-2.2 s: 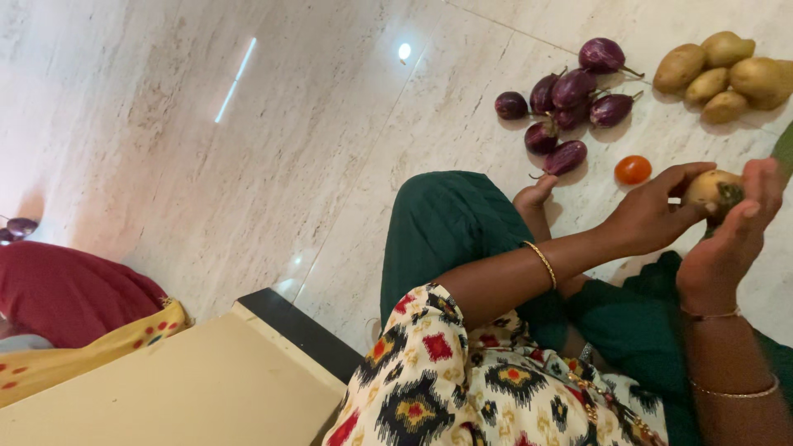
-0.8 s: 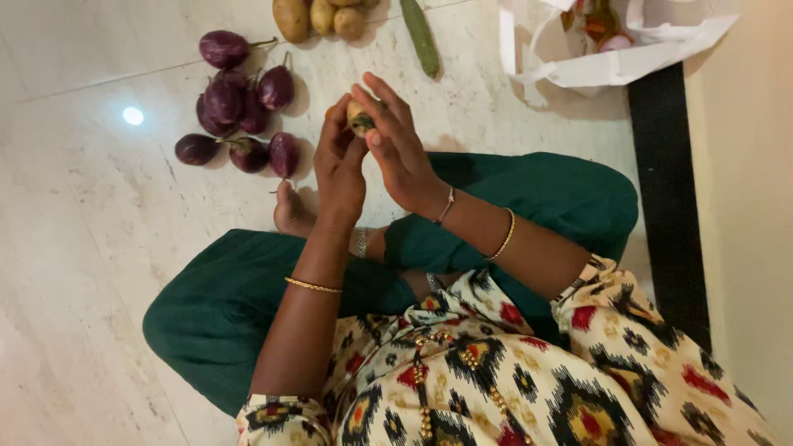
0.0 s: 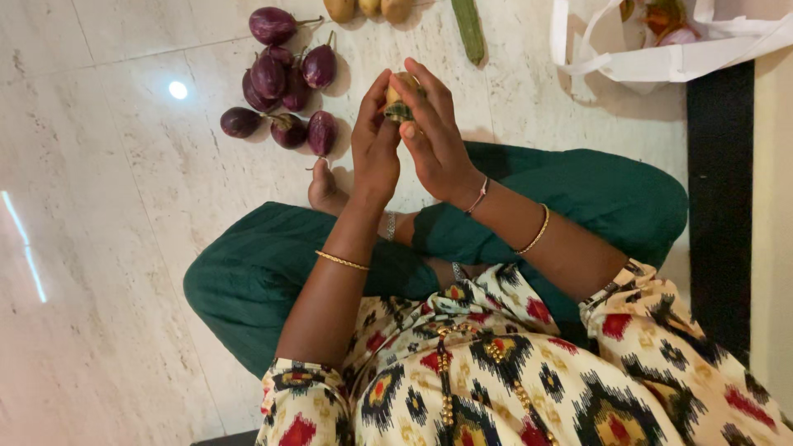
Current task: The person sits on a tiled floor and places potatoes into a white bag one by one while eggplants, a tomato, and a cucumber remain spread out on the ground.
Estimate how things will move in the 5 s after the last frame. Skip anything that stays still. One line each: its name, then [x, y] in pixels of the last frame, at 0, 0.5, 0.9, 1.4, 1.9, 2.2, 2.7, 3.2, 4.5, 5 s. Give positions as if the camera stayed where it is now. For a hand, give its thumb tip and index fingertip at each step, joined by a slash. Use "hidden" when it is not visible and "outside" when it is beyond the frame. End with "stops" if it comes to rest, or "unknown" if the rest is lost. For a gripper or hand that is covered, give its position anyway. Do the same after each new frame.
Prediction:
yellow potato with a dark patch: [401, 97] [401, 103] [411, 100] [406, 108] [410, 110] [414, 109] [414, 114] [436, 114] stops
left hand: [398, 115]/[392, 74] [405, 117]/[393, 78] [412, 121]/[402, 77] [418, 122]/[400, 84] [422, 130]/[405, 89] [422, 125]/[408, 89] [427, 126]/[409, 93] [439, 124]/[428, 94] [447, 123]/[430, 89] [451, 130]/[433, 91]
right hand: [412, 124]/[401, 78] [406, 127]/[398, 79] [420, 107]/[404, 66] [419, 113]/[398, 76] [420, 112]/[396, 81] [424, 109]/[401, 82] [428, 113]/[408, 82] [448, 102]/[429, 75] [458, 93]/[432, 74] [453, 99]/[430, 77]

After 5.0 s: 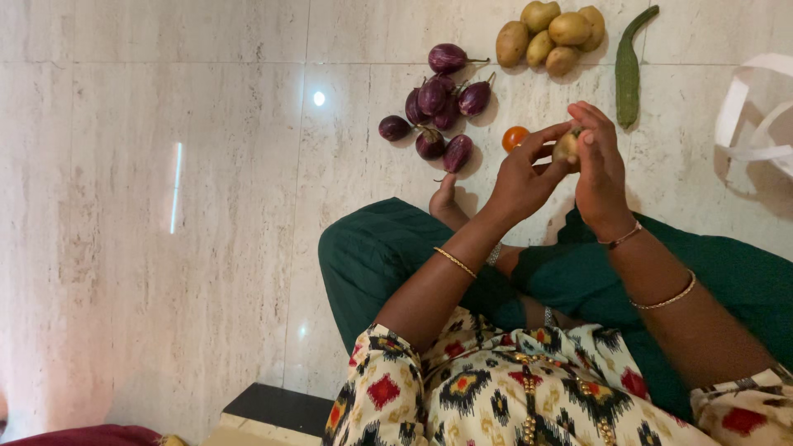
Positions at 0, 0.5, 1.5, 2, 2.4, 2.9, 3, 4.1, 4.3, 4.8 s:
yellow potato with a dark patch: [570, 147] [566, 142] [532, 138] [528, 122] [529, 126] [521, 120] [516, 122] [545, 143] [547, 147] [551, 144]
left hand: [575, 164]/[568, 124] [561, 149]/[557, 124] [543, 156]/[535, 116] [526, 138]/[517, 109] [527, 140]/[517, 113] [522, 134]/[514, 105] [515, 128]/[510, 102] [546, 161]/[539, 122] [554, 160]/[547, 122] [558, 162]/[548, 123]
right hand: [591, 133]/[571, 109] [594, 129]/[573, 107] [562, 117]/[540, 100] [544, 124]/[536, 94] [552, 119]/[538, 92] [530, 128]/[531, 89] [520, 138]/[527, 94] [563, 131]/[550, 112] [566, 134]/[555, 113] [576, 133]/[562, 110]

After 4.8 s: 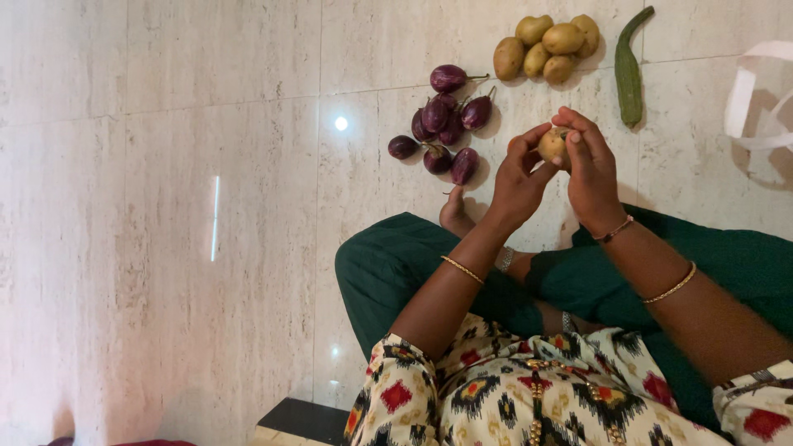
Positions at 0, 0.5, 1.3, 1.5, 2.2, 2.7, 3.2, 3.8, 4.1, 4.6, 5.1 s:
left hand: [563, 163]/[550, 126] [568, 167]/[552, 126] [572, 170]/[554, 126] [567, 169]/[549, 130] [562, 157]/[532, 135] [555, 157]/[537, 124] [553, 163]/[547, 129] [563, 170]/[546, 132] [563, 164]/[546, 134] [560, 161]/[550, 137] [545, 150]/[551, 136]

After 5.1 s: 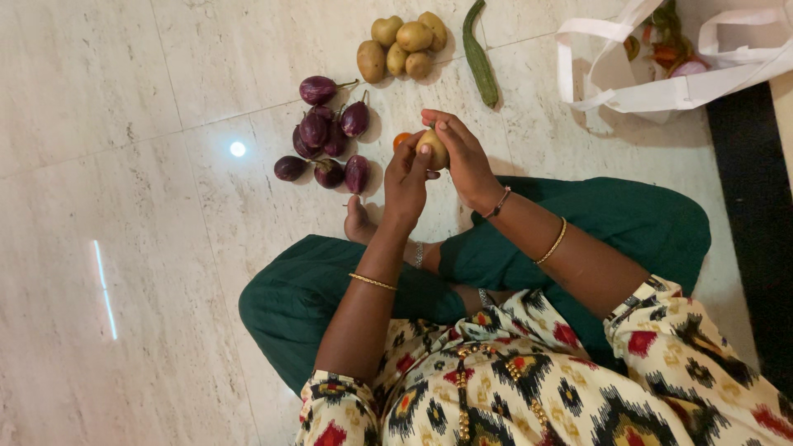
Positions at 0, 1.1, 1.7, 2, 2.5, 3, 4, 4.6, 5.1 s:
left hand: [425, 148]/[428, 133] [436, 152]/[421, 127] stops

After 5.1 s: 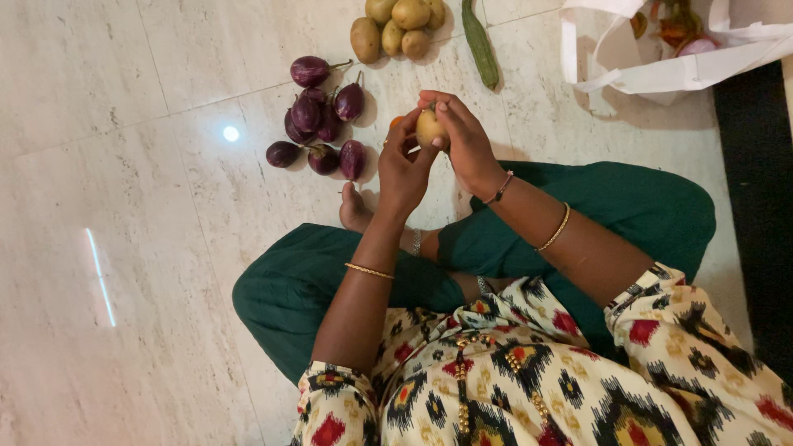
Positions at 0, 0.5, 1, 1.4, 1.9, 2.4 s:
left hand: [438, 139]/[420, 110] [442, 143]/[423, 109] [429, 135]/[417, 107] [439, 137]/[417, 107] [420, 128]/[423, 113] [439, 145]/[419, 112]

